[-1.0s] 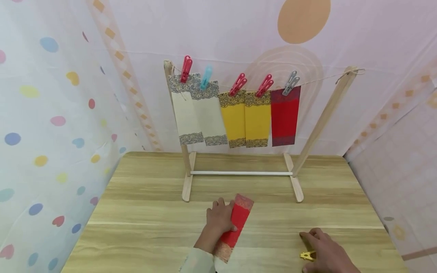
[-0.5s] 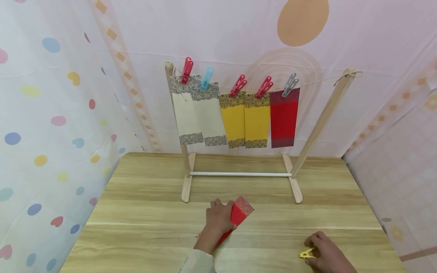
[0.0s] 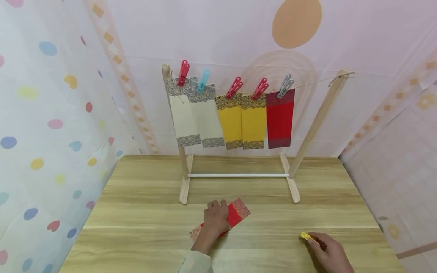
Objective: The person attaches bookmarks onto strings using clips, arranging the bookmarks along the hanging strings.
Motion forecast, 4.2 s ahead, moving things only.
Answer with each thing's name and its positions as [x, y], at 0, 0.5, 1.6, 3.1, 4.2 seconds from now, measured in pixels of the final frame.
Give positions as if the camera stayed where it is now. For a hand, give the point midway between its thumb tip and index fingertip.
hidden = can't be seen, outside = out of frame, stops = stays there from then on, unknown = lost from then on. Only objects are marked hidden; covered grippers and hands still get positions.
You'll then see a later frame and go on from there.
red bookmark with patterned ends: [221, 220] [220, 218] [236, 206] [282, 152] [299, 124]
yellow clothespin: [307, 237] [314, 230] [332, 200] [360, 112] [320, 78]
left hand: [216, 216] [215, 211] [227, 190] [262, 143] [279, 119]
right hand: [297, 236] [307, 229] [328, 201] [359, 114] [318, 74]

